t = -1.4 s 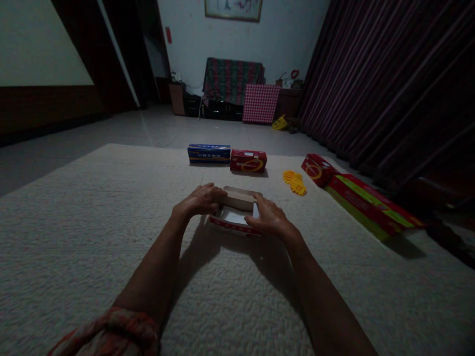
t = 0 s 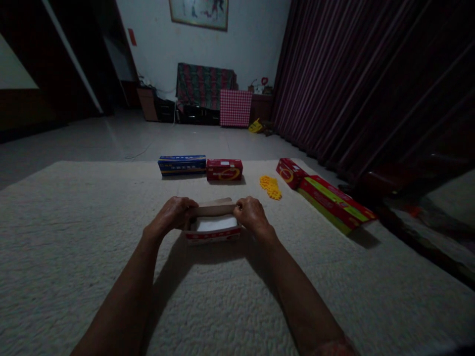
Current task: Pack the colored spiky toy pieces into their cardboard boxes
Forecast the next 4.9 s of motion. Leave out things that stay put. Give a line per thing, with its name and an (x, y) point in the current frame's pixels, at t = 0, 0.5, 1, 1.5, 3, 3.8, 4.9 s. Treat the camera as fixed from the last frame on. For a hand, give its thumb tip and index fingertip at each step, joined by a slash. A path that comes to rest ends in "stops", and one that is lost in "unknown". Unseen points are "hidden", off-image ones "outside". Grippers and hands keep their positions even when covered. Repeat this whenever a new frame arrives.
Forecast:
open red cardboard box: (213, 222) (216, 214) (223, 206) (226, 201) stops
yellow spiky piece with window holes: hidden hidden hidden hidden (257, 175) (220, 202) (220, 202)
left hand: (192, 210)/(198, 211) (198, 202)/(200, 203) (205, 193)/(208, 194) (212, 188)/(215, 189) (214, 187)/(219, 186) stops
right hand: (238, 209)/(236, 208) (239, 205)/(236, 204) (243, 197)/(242, 197) (245, 190)/(242, 191) (254, 179)/(257, 166) (221, 206)/(221, 202) (272, 190)/(270, 182)

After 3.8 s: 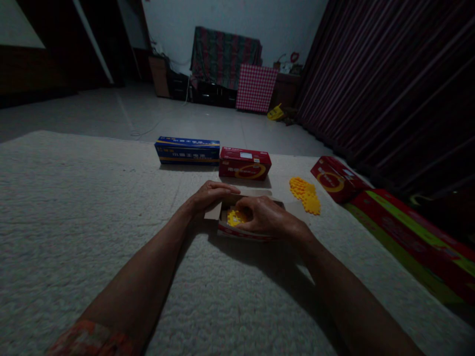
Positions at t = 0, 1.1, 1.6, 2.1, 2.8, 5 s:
solid yellow spiky square: hidden (310, 205) (311, 207) (318, 208) (265, 215) (264, 221)
right hand: (238, 226)/(239, 218) (312, 204)/(309, 191) (309, 213)/(309, 201) (316, 213)/(317, 201) (264, 226)/(263, 211) unknown

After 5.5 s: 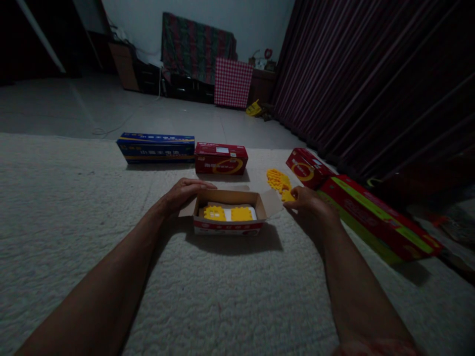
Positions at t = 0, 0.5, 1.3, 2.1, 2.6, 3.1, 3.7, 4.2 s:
solid yellow spiky square: hidden hidden (215, 208) (212, 213) (210, 214) (208, 215) (208, 214) (212, 214)

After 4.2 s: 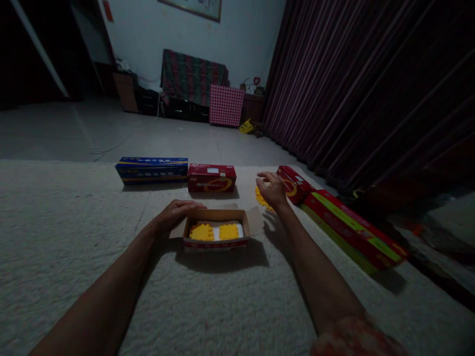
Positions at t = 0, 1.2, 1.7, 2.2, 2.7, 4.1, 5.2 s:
open red cardboard box: (216, 229) (216, 230) (216, 230) (216, 229) (215, 229) (217, 229) (190, 267)
yellow spiky frame piece: (262, 196) (259, 192) (258, 194) (258, 194) (259, 195) hidden (254, 258)
left hand: (200, 208)/(204, 210) (200, 208)/(204, 210) (201, 208)/(204, 210) (201, 207)/(204, 210) (201, 207)/(203, 209) (198, 214)/(204, 209) (173, 243)/(181, 238)
right hand: (256, 180)/(254, 178) (255, 195)/(258, 192) stops

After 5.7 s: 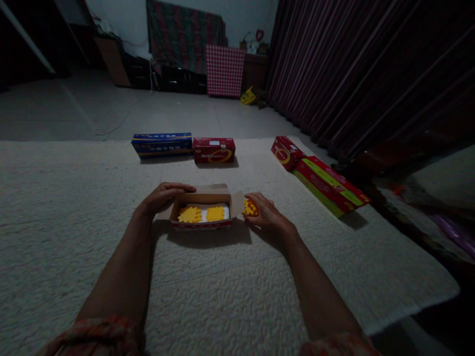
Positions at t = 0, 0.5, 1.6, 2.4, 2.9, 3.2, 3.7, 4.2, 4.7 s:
yellow spiky frame piece: (251, 207) (248, 206) (256, 206) (214, 207) (205, 206) (194, 208) (190, 213) stops
right hand: (248, 217)/(243, 198) (245, 209)/(243, 200) (262, 209)/(255, 199) (212, 217)/(206, 202) (201, 215)/(196, 204) (190, 216)/(189, 205) (206, 198)/(203, 200) (273, 208)/(269, 201) (271, 224)/(269, 212)

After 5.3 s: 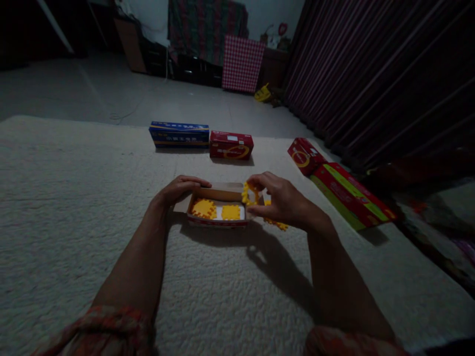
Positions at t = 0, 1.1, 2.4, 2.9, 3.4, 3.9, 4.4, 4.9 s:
yellow spiky frame piece: (252, 195) (226, 210) stops
right hand: (252, 206)/(248, 188) (238, 212)/(235, 213) (233, 214)/(232, 209) (236, 212)/(234, 211) (236, 212)/(234, 214) (234, 209)/(233, 214) (234, 210)/(229, 211) (236, 213)/(233, 214)

